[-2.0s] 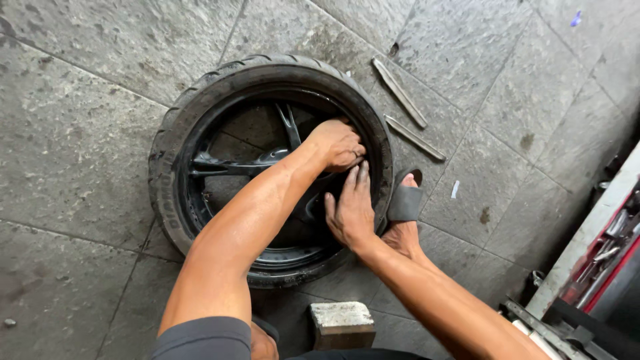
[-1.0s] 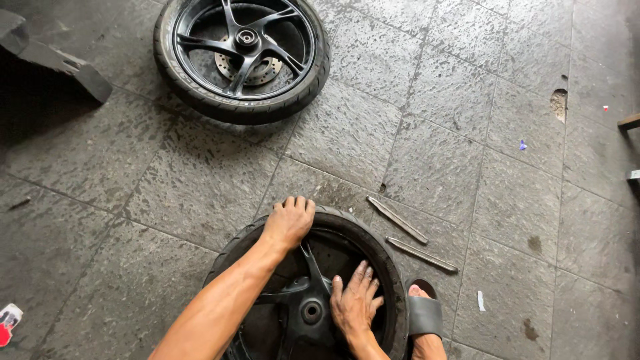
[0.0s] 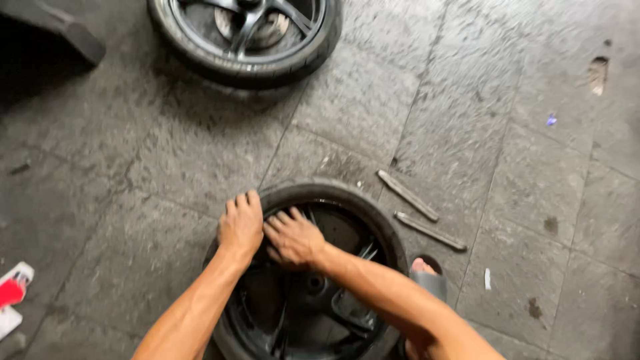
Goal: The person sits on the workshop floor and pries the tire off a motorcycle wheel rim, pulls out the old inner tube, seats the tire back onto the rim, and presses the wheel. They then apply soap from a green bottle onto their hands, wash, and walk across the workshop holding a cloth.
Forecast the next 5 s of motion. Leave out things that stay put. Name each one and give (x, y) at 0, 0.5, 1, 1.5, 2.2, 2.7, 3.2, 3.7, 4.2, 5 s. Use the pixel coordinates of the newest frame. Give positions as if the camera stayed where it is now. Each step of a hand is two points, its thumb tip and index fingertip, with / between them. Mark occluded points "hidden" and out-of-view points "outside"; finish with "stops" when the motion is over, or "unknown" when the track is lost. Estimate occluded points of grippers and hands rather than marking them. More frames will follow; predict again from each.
black five-spoke motorcycle wheel with tire and drum hub: (310, 280) (317, 276) (286, 264) (272, 271) (229, 312) outside outside outside outside outside
flat steel tire lever: (431, 231) (431, 231) (431, 231) (431, 231) (431, 231) (416, 230) (400, 248) (360, 293) (326, 321) (245, 354)
left hand: (253, 213)/(251, 197) (230, 336)/(219, 341) (219, 283)/(161, 272) (202, 292)/(153, 293) unknown
right hand: (271, 251)/(267, 222) (381, 197)/(381, 200) (361, 208)/(366, 208) (358, 209)/(360, 206) (384, 333)/(368, 296) (427, 242)/(429, 236) (416, 237)/(418, 229) (353, 301)/(337, 269) (273, 357)/(231, 322) outside/(235, 342)

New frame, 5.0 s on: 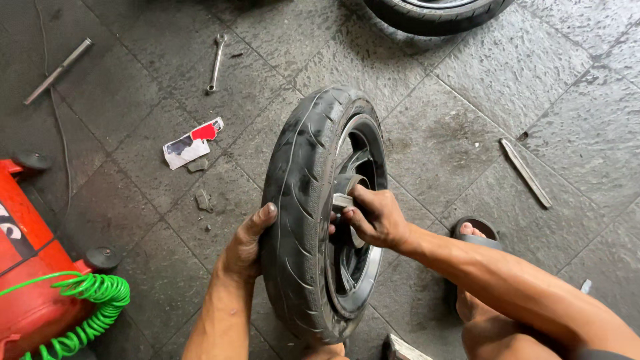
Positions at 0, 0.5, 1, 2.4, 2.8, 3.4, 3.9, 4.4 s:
black five-spoke motorcycle wheel with tire and drum hub: (325, 215) (327, 225) (332, 215) (417, 190) (363, 190) (359, 189) (353, 185) (369, 193)
flat steel tire lever: (360, 205) (398, 142) (425, 92) hidden (519, 233) (521, 246) (505, 199) (421, 183)
left hand: (269, 206)/(315, 201) (278, 242)/(310, 225) (282, 235)/(312, 227) (326, 168)/(332, 179) (295, 165)/(287, 173) (401, 267)/(403, 244) (389, 269)/(382, 239) (410, 269)/(394, 245)
right hand: (345, 207)/(350, 202) (366, 197)/(384, 162) (448, 77)/(428, 116) (519, 228)/(492, 229) (425, 267)/(430, 273) (513, 244)/(526, 243) (501, 198)/(498, 196) (422, 210)/(429, 212)

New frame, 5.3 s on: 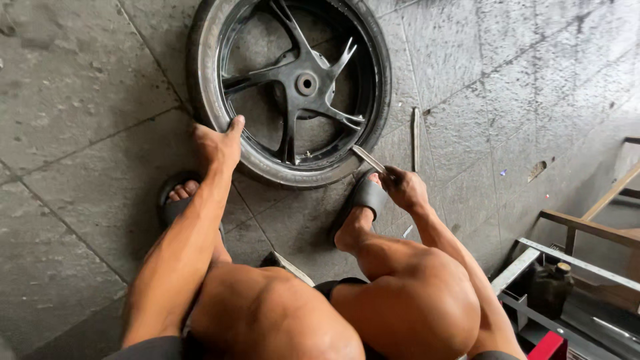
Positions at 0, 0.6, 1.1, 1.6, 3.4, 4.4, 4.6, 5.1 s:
black five-spoke motorcycle wheel with tire and drum hub: (295, 82) (325, 55) (313, 86) (324, 92) (314, 88) (318, 101) (316, 101) (326, 113)
flat steel tire lever: (380, 168) (388, 172) (391, 170) (324, 113) hidden (318, 38) (318, 34) outside
right hand: (379, 175)/(384, 169) (380, 165)/(382, 165) (387, 171)/(392, 172) (334, 118)/(325, 116) (230, 33)/(213, 38) (321, 49)/(330, 61) (318, 45)/(328, 54) outside

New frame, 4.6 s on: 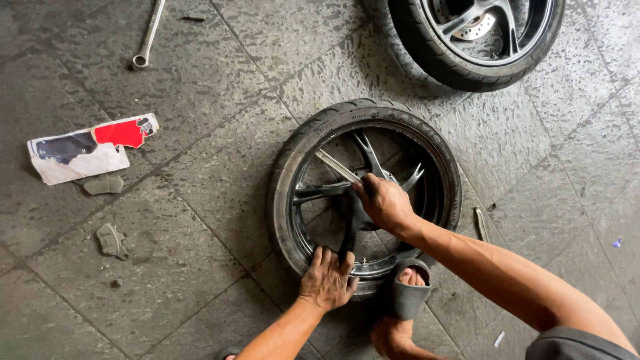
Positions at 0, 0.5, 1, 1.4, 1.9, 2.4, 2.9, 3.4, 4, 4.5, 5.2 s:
black five-spoke motorcycle wheel with tire and drum hub: (364, 202) (376, 210) (377, 208) (372, 206) (369, 214) (367, 210) (358, 214) (351, 215) (350, 215) (349, 222) (357, 205)
flat steel tire lever: (353, 179) (357, 176) (233, 81) hidden hidden hidden (389, 162) (391, 180) (381, 187) (398, 149) (381, 68)
left hand: (355, 278)/(347, 250) (358, 285)/(350, 260) (359, 282)/(353, 262) (310, 196)/(298, 184) (288, 169)/(269, 158) (296, 157)/(271, 147) (296, 158)/(270, 155) (290, 158)/(267, 156) (288, 160)/(266, 157) (286, 165)/(261, 160) (314, 168)/(276, 154)
right hand: (355, 186)/(366, 188) (373, 185)/(366, 171) (202, 65)/(212, 69) (189, 72)/(205, 77) (186, 78)/(193, 83) (189, 76)/(201, 71) (420, 141)/(402, 151) (417, 193)/(401, 182) (399, 202)/(387, 187) (408, 138)/(386, 145) outside/(377, 14)

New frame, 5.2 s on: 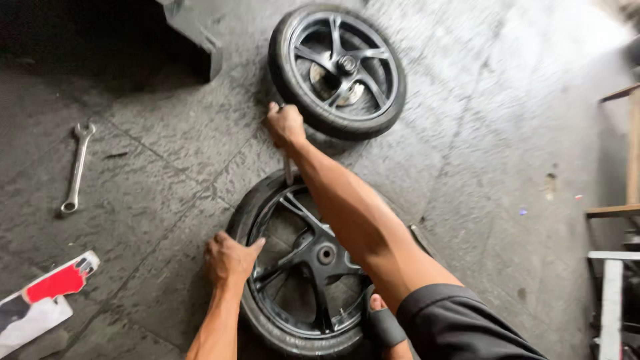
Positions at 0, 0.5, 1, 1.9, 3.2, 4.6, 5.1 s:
black five-spoke motorcycle wheel with tire and drum hub: (315, 260) (314, 312) (307, 322) (314, 316) (314, 318) (319, 320) (309, 325)
flat steel tire lever: (287, 148) (196, 282) (218, 288) (278, 255) (302, 330) (250, 245) (294, 231)
left hand: (263, 243)/(223, 243) (276, 353)/outside (223, 308)/(219, 319) (214, 307)/(213, 317) (215, 308)/(214, 318) (214, 321)/(210, 324) (212, 316)/(210, 315)
right hand: (263, 91)/(270, 112) (159, 275)/(172, 289) (183, 278)/(225, 275) (290, 181)/(285, 207) (301, 337)/(299, 355) (258, 233)/(242, 243) (286, 248)/(297, 246)

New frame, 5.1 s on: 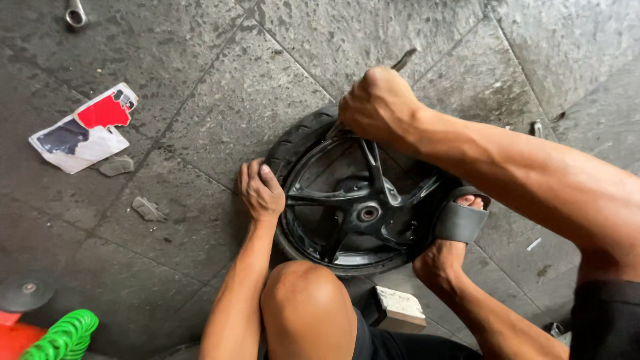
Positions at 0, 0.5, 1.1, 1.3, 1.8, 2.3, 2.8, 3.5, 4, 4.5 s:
flat steel tire lever: (372, 95) (393, 181) (378, 190) (383, 195) (392, 156) (402, 112) (444, 132) (410, 198) (403, 195) (491, 147)
left hand: (265, 164)/(264, 159) (314, 103)/(305, 110) (313, 107)/(303, 114) (309, 111)/(302, 115) (295, 124)/(290, 123) (299, 122)/(294, 121) (315, 109)/(307, 112) (320, 103)/(309, 107) (319, 105)/(308, 110) (323, 108)/(309, 114)
right hand: (356, 116)/(371, 117) (389, 173)/(395, 182) (380, 179)/(373, 192) (393, 188)/(389, 207) (427, 113)/(432, 118) (374, 124)/(377, 93) (420, 130)/(438, 139) (421, 168)/(411, 173) (417, 153)/(409, 164) (478, 151)/(516, 168)

